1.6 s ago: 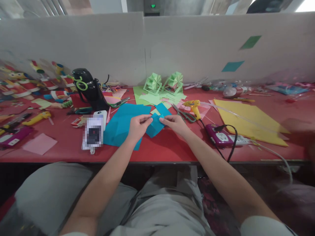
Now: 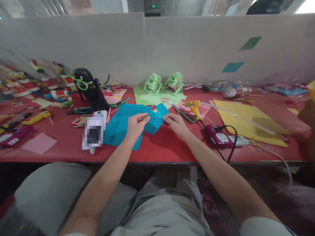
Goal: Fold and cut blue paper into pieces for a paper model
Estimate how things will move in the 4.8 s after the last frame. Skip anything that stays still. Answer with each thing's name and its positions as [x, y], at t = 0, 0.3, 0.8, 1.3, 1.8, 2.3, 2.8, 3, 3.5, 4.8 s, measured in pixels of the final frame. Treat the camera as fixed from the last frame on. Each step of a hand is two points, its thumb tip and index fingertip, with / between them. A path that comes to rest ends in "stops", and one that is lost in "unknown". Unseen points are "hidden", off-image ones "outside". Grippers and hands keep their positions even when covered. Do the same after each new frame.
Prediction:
small creased blue paper square: [155, 122] [156, 127] [158, 130] [157, 130] [157, 129] [155, 126] [156, 130] [157, 132] [157, 132] [155, 128]
left hand: [151, 116]/[149, 113] [155, 119]/[154, 117] [157, 123]/[155, 119] [157, 123]/[154, 120] [156, 122]/[154, 119] [153, 121]/[151, 118] [155, 122]/[154, 120] [157, 123]/[156, 120] [157, 125]/[155, 120] [154, 122]/[152, 119]
right hand: [163, 115]/[164, 122] [160, 118]/[168, 125] [160, 118]/[170, 125] [159, 118]/[169, 125] [158, 122]/[161, 127] [160, 120]/[162, 125] [158, 123]/[159, 125] [157, 125]/[160, 127] [159, 119]/[168, 127] [160, 119]/[161, 124]

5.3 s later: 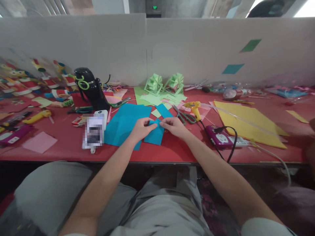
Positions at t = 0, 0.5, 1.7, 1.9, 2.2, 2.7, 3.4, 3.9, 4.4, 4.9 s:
small creased blue paper square: [155, 133] [155, 133] [150, 123] [151, 124] [150, 124] [158, 117] [156, 123] [157, 123] [154, 119] [153, 121]
left hand: [157, 124]/[155, 124] [157, 121]/[156, 124] [148, 116]/[146, 112] [149, 116]/[148, 115] [148, 117]/[148, 115] [153, 121]/[153, 122] [155, 122]/[151, 118] [156, 124]/[154, 120] [152, 122]/[147, 112] [152, 120]/[148, 116]
right hand: [159, 123]/[162, 128] [158, 124]/[163, 130] [155, 139]/[154, 113] [154, 134]/[151, 118] [154, 137]/[150, 119] [161, 120]/[162, 125] [162, 119]/[164, 115] [163, 118]/[165, 119] [159, 122]/[162, 122] [161, 125]/[159, 125]

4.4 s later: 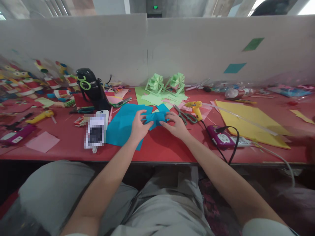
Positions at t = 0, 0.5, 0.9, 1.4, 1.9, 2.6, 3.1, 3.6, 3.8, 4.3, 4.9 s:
small creased blue paper square: [156, 119] [155, 121] [156, 127] [157, 127] [152, 123] [155, 121] [157, 121] [158, 121] [159, 121] stops
left hand: [153, 121]/[148, 112] [153, 120]/[149, 116] [155, 127]/[159, 125] [156, 122]/[156, 123] [150, 120]/[152, 114] [150, 120]/[149, 117] [151, 121]/[154, 119] stops
right hand: [160, 122]/[163, 122] [162, 125]/[160, 125] [159, 126]/[160, 122] [160, 122]/[162, 122] [159, 127]/[160, 116] [160, 127]/[157, 125] stops

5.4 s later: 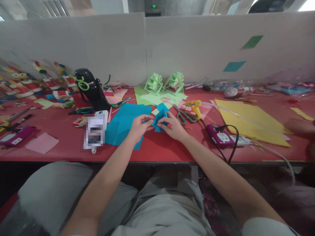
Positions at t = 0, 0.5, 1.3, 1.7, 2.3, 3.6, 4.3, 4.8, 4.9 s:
small creased blue paper square: [159, 119] [158, 120] [161, 121] [161, 122] [162, 121] [158, 119] [166, 121] stops
left hand: [155, 120]/[153, 119] [155, 121]/[153, 119] [156, 124]/[155, 120] [157, 126]/[156, 120] [157, 127]/[157, 121] [153, 124]/[151, 118] [155, 125]/[161, 120] stops
right hand: [158, 124]/[158, 125] [158, 125]/[158, 126] [157, 125]/[158, 125] [158, 125]/[160, 124] [158, 125]/[160, 124] [160, 121]/[161, 116] [167, 122]/[162, 117] stops

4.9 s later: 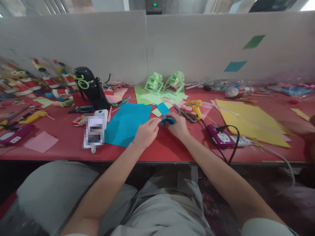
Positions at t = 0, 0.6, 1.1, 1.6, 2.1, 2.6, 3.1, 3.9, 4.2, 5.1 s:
small creased blue paper square: [167, 121] [158, 116] [158, 116] [159, 116] [161, 116] [162, 117] [162, 118] [158, 118] stops
left hand: [157, 126]/[163, 120] [152, 121]/[150, 115] [153, 121]/[150, 115] [153, 121]/[150, 115] [155, 123]/[152, 117] [157, 125]/[155, 117] [162, 124]/[158, 127] [160, 122]/[150, 126] [159, 122]/[151, 125] [160, 122]/[147, 127]
right hand: [166, 122]/[164, 116] [163, 117]/[161, 118] [165, 115]/[162, 118] [165, 114]/[165, 120] [159, 122]/[159, 121] [160, 122]/[159, 120] [159, 123]/[159, 123] [161, 121]/[164, 125] [162, 121]/[161, 121] [163, 121]/[165, 121]

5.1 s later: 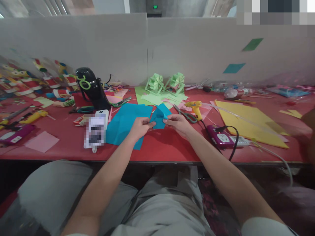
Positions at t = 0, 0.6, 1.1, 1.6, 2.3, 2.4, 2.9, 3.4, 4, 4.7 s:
small creased blue paper square: [158, 119] [159, 118] [160, 118] [159, 122] [153, 118] [154, 117] [157, 119] [155, 117] [158, 121] [160, 127]
left hand: [160, 122]/[148, 127] [158, 121]/[155, 122] [153, 123]/[158, 122] [152, 121]/[157, 121] [151, 120]/[147, 112] [152, 120]/[147, 112] [156, 123]/[158, 121] [153, 118]/[149, 113] [159, 125]/[156, 119] [158, 120]/[157, 120]
right hand: [164, 121]/[166, 122] [165, 119]/[162, 114] [162, 119]/[164, 124] [163, 121]/[161, 125] [160, 127]/[157, 125] [160, 126]/[156, 125] [160, 124]/[157, 123] [160, 125]/[159, 114] [164, 117]/[162, 120] [161, 122]/[161, 116]

